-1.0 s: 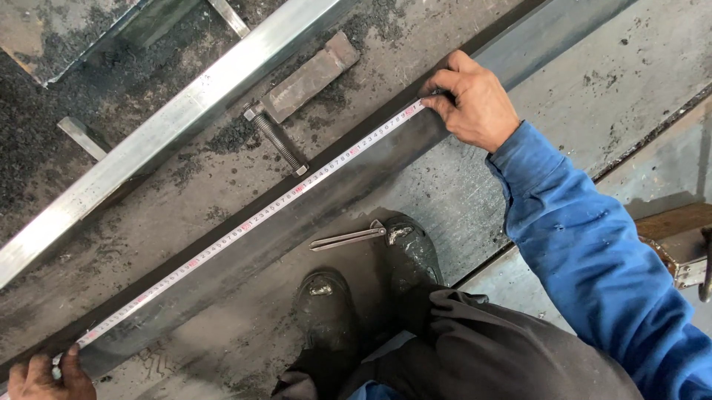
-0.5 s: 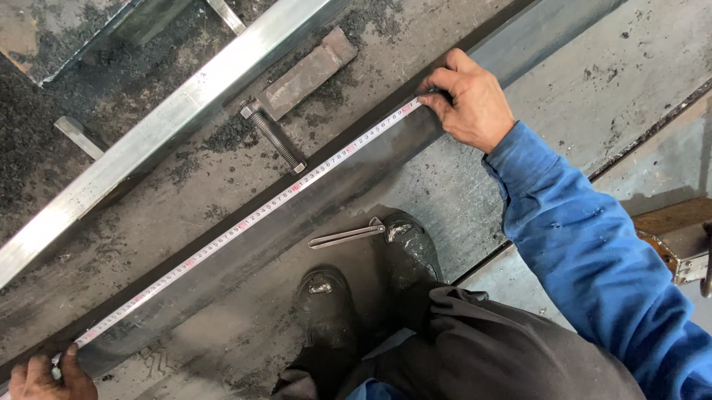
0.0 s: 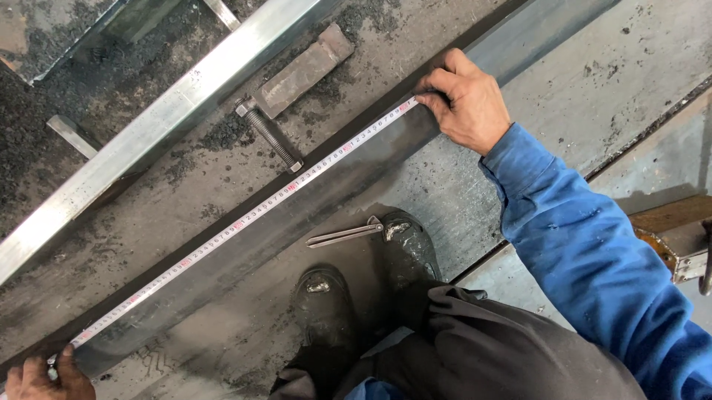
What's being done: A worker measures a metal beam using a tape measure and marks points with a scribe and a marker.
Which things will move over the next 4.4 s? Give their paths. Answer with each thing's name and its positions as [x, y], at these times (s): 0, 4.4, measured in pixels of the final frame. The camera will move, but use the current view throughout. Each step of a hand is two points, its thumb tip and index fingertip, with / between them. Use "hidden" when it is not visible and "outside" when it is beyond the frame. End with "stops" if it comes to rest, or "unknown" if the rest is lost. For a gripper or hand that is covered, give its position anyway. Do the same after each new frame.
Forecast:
tape measure with white blade: [247, 219] [219, 251]
black and white marker pen: [52, 362] [123, 323]
left hand: [60, 352]/[54, 358] [147, 306]/[129, 300]
right hand: [424, 97]/[423, 91] [451, 92]/[452, 81]

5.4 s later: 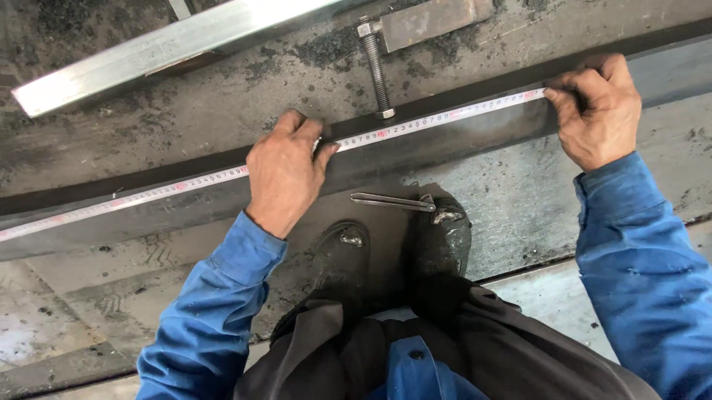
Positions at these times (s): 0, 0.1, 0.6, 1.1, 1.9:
tape measure with white blade: [347, 143] [335, 145] [317, 152] [336, 148] [333, 146]
black and white marker pen: [318, 142] [297, 144] [277, 149] [275, 159] [279, 154]
left hand: [328, 149]/[318, 133] [312, 151]/[301, 139] [290, 159]/[273, 147] [296, 161]/[275, 156] [294, 161]/[280, 139]

